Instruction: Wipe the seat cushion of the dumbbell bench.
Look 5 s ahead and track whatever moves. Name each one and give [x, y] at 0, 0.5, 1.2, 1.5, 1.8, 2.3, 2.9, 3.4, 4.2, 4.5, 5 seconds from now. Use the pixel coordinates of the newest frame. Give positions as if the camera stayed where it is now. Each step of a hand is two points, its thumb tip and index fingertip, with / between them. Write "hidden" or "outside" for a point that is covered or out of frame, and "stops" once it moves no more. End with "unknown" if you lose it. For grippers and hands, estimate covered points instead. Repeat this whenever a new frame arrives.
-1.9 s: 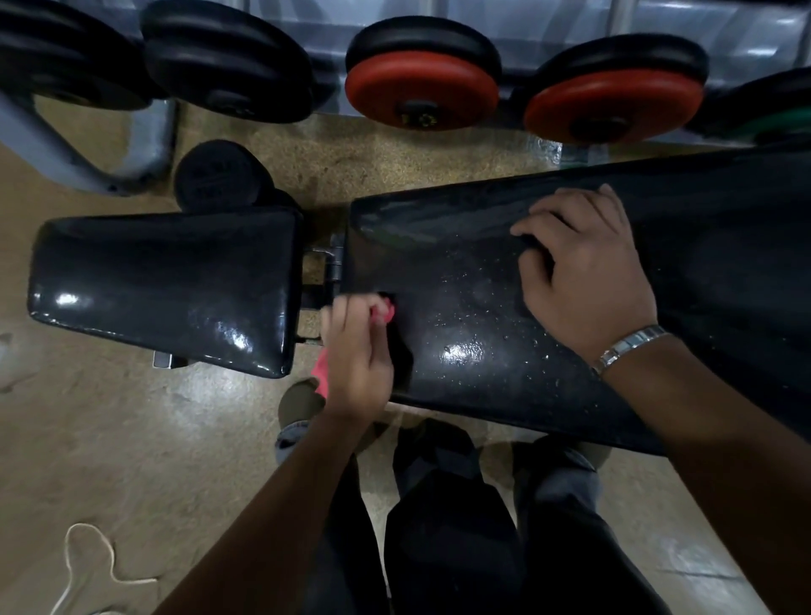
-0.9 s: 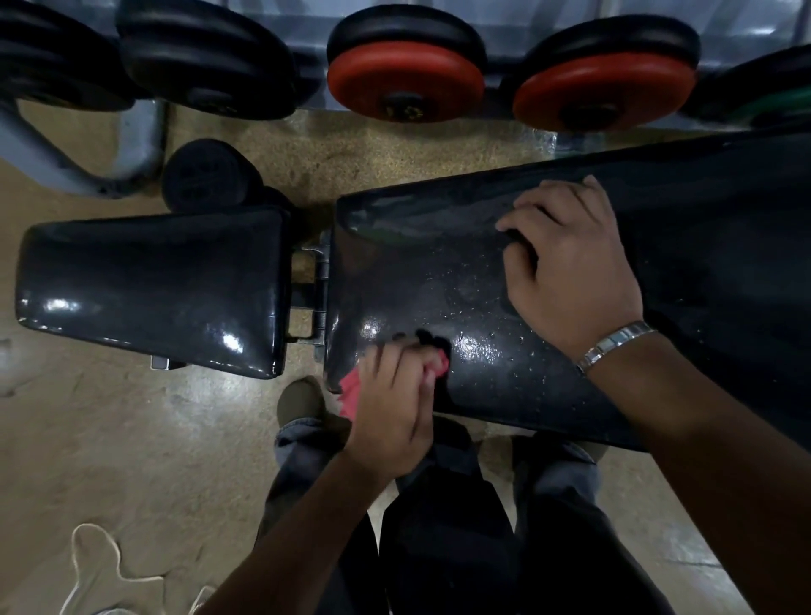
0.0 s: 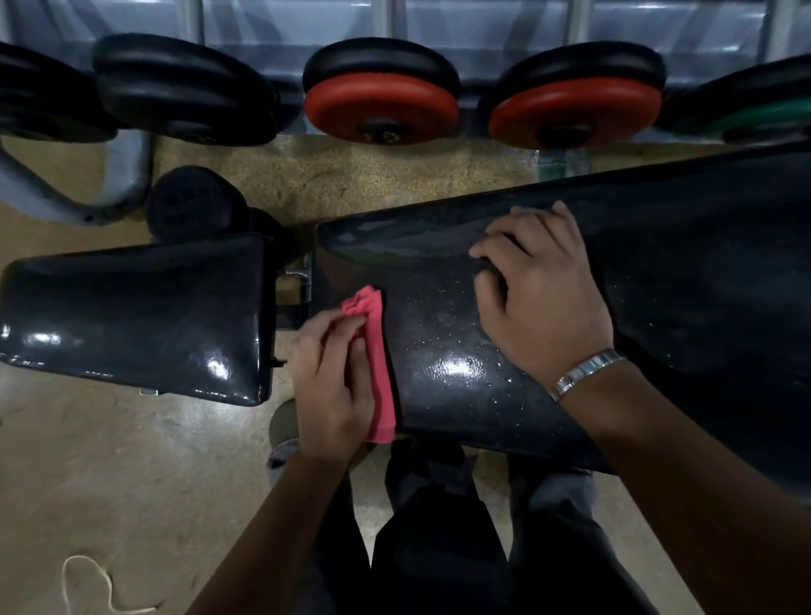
pink folded cloth: [367, 363] [386, 361] [408, 334] [392, 294] [391, 293] [397, 261] [403, 291] [418, 314] [392, 346] [398, 371] [401, 376]
left hand: [354, 342]/[355, 315] [382, 348]/[374, 291] [413, 320]/[410, 254] [390, 269]/[378, 217] [393, 276]/[394, 215] [400, 236]/[399, 185] [410, 282]/[411, 209] [425, 315]/[429, 237] [395, 342]/[370, 270] [405, 392]/[417, 321] [406, 373]/[388, 299]
right hand: [494, 264]/[483, 253] [492, 263]/[482, 251] [497, 259]/[486, 255] [525, 255]/[504, 246] [548, 289]/[533, 258] [546, 282]/[533, 254] stops

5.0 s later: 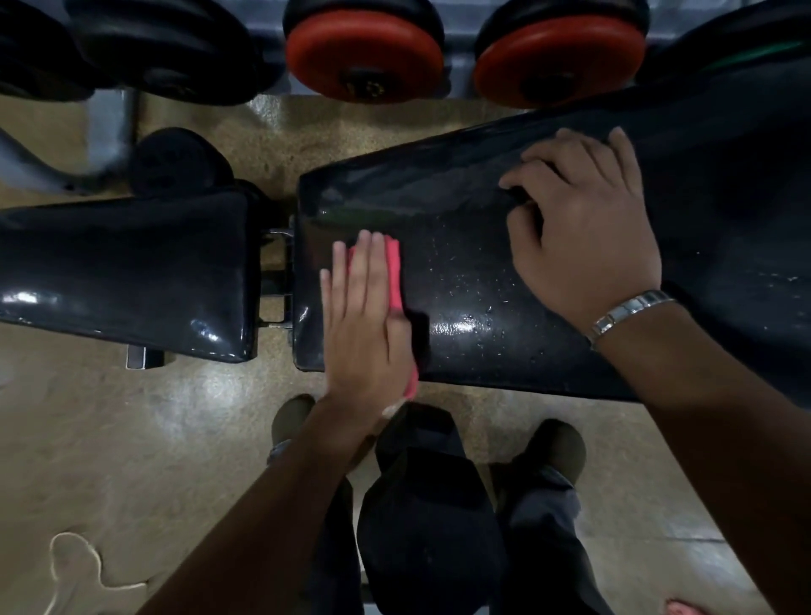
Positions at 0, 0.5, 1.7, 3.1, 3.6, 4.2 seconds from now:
pink folded cloth: [383, 317] [399, 279] [426, 187] [459, 297] [450, 312] [494, 294]
left hand: [388, 313]/[369, 240] [399, 265]/[367, 204] [437, 160]/[440, 118] [468, 305]/[450, 214] [458, 313]/[420, 236] [509, 283]/[439, 222]
right hand: [526, 203]/[511, 183] [526, 204]/[512, 183] [518, 209]/[514, 185] [633, 229]/[620, 182] [633, 233]/[624, 183] [692, 219]/[681, 174]

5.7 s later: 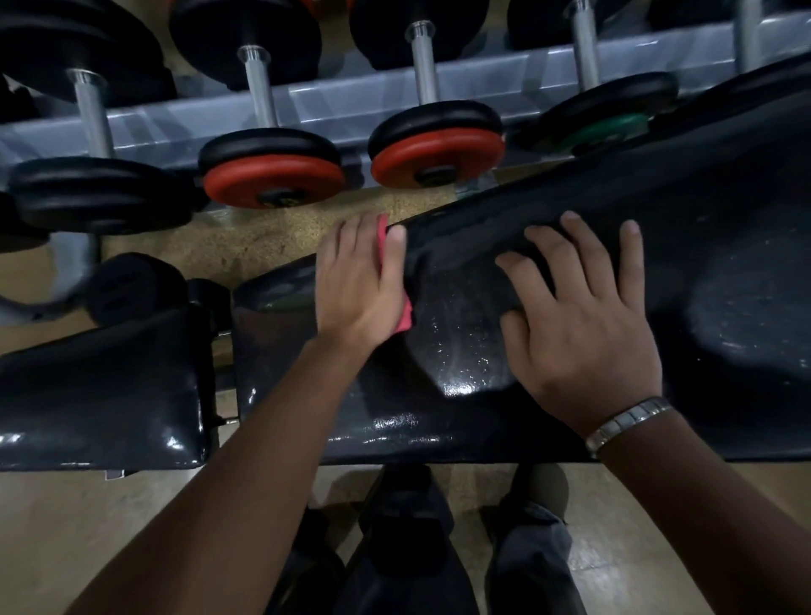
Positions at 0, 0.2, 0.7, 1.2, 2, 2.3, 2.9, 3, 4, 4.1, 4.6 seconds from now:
pink folded cloth: [383, 274] [396, 306] [390, 299] [397, 282] [417, 366] [432, 399] [447, 360] [469, 370] [433, 288] [446, 259] [494, 262]
left hand: [395, 227]/[374, 209] [426, 292]/[412, 233] [415, 278]/[405, 224] [404, 251]/[384, 209] [424, 337]/[369, 302] [448, 381]/[394, 328] [470, 319]/[390, 298] [497, 341]/[417, 299] [463, 267]/[439, 211] [478, 214]/[441, 186] [553, 262]/[520, 180]
right hand: [521, 302]/[520, 259] [523, 304]/[522, 260] [521, 304]/[521, 259] [520, 303]/[519, 260] [542, 298]/[521, 273] [608, 292]/[587, 253] [604, 293]/[590, 248] stops

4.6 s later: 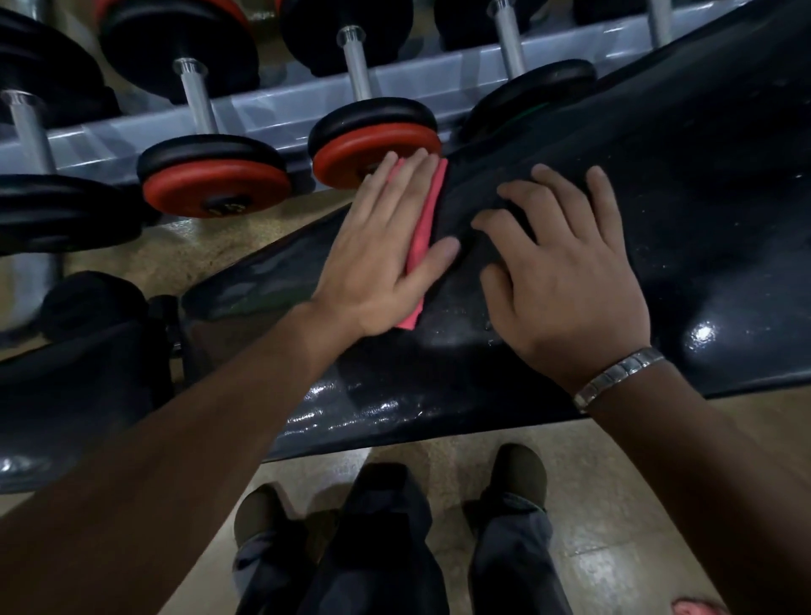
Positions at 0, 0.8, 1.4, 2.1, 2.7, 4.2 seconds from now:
pink folded cloth: [407, 241] [428, 262] [408, 329] [467, 342] [466, 340] [446, 234]
left hand: [455, 234]/[425, 162] [449, 244]/[437, 178] [429, 316]/[392, 247] [502, 323]/[439, 259] [485, 304]/[405, 270] [474, 201]/[450, 146]
right hand: [500, 257]/[494, 221] [527, 243]/[498, 221] [580, 197]/[562, 176] [576, 200]/[561, 175] [577, 199]/[564, 172] [610, 190]/[577, 164]

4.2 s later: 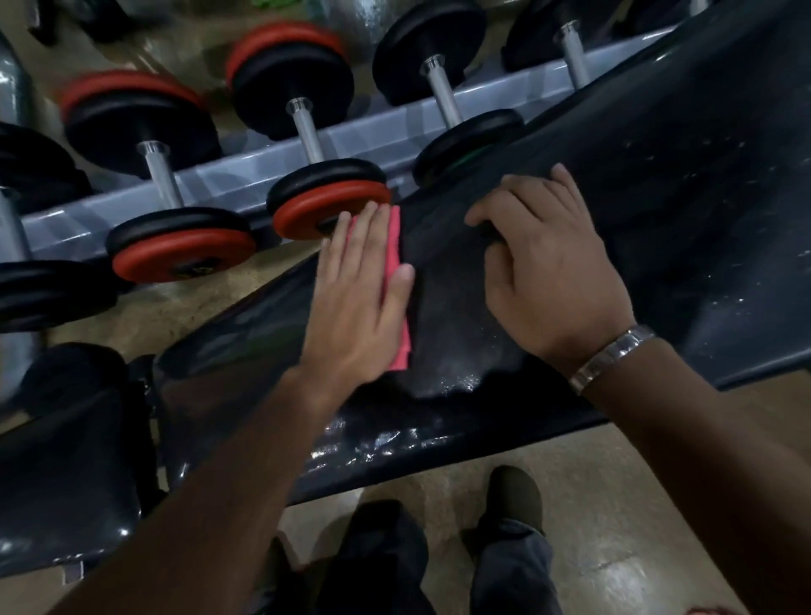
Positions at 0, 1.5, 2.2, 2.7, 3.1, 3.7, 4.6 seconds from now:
pink folded cloth: [381, 287] [435, 241] [440, 238] [492, 258] [493, 276] [500, 332] [529, 293]
left hand: [398, 258]/[377, 207] [482, 205]/[449, 156] [475, 189]/[436, 149] [537, 215]/[464, 168] [542, 240]/[465, 189] [559, 317]/[491, 251] [597, 229]/[480, 203]
right hand: [508, 241]/[480, 219] [572, 207]/[565, 174] [604, 174]/[579, 163] [689, 191]/[659, 151] [683, 191]/[658, 152] stops

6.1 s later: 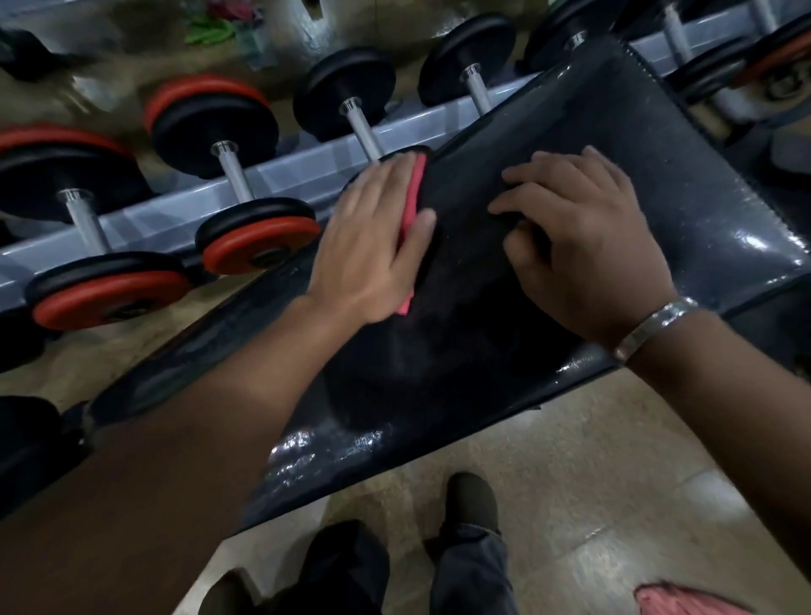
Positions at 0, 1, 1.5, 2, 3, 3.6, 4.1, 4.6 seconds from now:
pink folded cloth: [395, 233] [459, 305] [493, 318] [491, 264] [478, 198] [493, 187] [493, 182] [478, 204]
left hand: [427, 207]/[407, 160] [496, 266]/[416, 233] [516, 277]/[427, 262] [524, 216]/[428, 205] [510, 181]/[485, 118] [530, 167]/[506, 99] [523, 154]/[495, 100] [502, 183]/[474, 127]
right hand: [522, 223]/[502, 209] [595, 176]/[571, 165] [597, 179]/[572, 167] [629, 206]/[581, 180] [622, 216]/[579, 177] [612, 217]/[579, 176] [615, 222]/[580, 181] [651, 187]/[616, 177]

